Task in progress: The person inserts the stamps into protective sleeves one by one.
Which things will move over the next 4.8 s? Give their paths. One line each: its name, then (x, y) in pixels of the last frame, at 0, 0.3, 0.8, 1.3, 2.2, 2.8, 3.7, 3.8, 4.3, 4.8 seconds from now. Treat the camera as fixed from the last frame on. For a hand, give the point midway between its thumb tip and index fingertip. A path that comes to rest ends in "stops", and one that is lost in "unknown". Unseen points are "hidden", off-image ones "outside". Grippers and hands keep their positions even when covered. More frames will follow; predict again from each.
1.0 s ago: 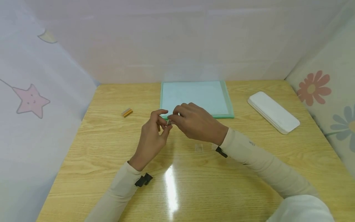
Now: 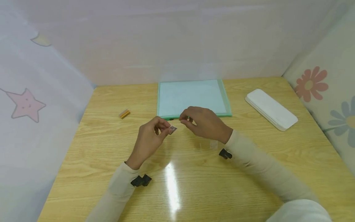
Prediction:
purple postage stamp: (172, 129) (170, 139) (167, 140) (167, 140) hidden hidden hidden hidden hidden hidden
green postage stamp: hidden (197, 128) (197, 128) (198, 128) (191, 120) (189, 119) (185, 119) stops
clear plastic sleeve: (172, 130) (170, 140) (167, 141) (167, 141) hidden hidden hidden hidden hidden hidden
clear plastic sleeve: (197, 146) (197, 146) (197, 146) (199, 149) (186, 129) (185, 124) stops
left hand: (165, 128) (165, 137) (188, 147) (193, 149) (181, 130) (179, 129) (177, 126) stops
right hand: (177, 122) (193, 123) (191, 128) (191, 129) (187, 118) (187, 118) (184, 118) stops

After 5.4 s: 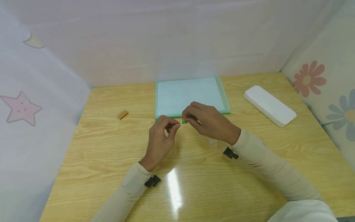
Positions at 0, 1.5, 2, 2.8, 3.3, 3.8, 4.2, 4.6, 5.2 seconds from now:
green postage stamp: (184, 121) (183, 120) (182, 120) (182, 119) (183, 118) (182, 119) (181, 120) (190, 127) (191, 129)
clear plastic sleeve: (181, 123) (181, 122) (181, 122) (181, 120) (182, 120) (181, 120) (181, 120) (190, 127) (191, 129)
left hand: (175, 125) (173, 125) (175, 126) (175, 125) (175, 124) (175, 122) (176, 123) (175, 127) (204, 142)
right hand: (181, 120) (180, 119) (179, 118) (179, 119) (180, 119) (180, 118) (180, 120) (185, 123) (207, 115)

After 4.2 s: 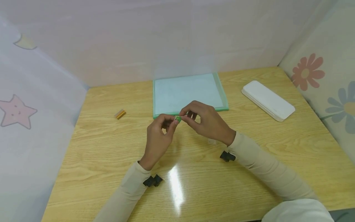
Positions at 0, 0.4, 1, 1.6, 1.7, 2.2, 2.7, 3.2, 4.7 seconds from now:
green postage stamp: (178, 119) (188, 125) stops
orange postage stamp: hidden hidden (210, 125) (211, 124) (211, 124) (210, 124) (206, 122) (200, 104) (189, 110)
clear plastic sleeve: (178, 119) (188, 125) stops
clear plastic sleeve: (212, 141) (212, 141) (212, 141) (215, 142) (215, 141) (207, 132) (193, 122) (190, 115) (189, 113)
left hand: (173, 122) (173, 125) (203, 140) (209, 141) (208, 141) (199, 132) (188, 121) (185, 118) (182, 116)
right hand: (177, 118) (184, 122) (205, 113) (206, 124) (206, 124) (205, 125) (201, 119) (194, 103) (187, 111)

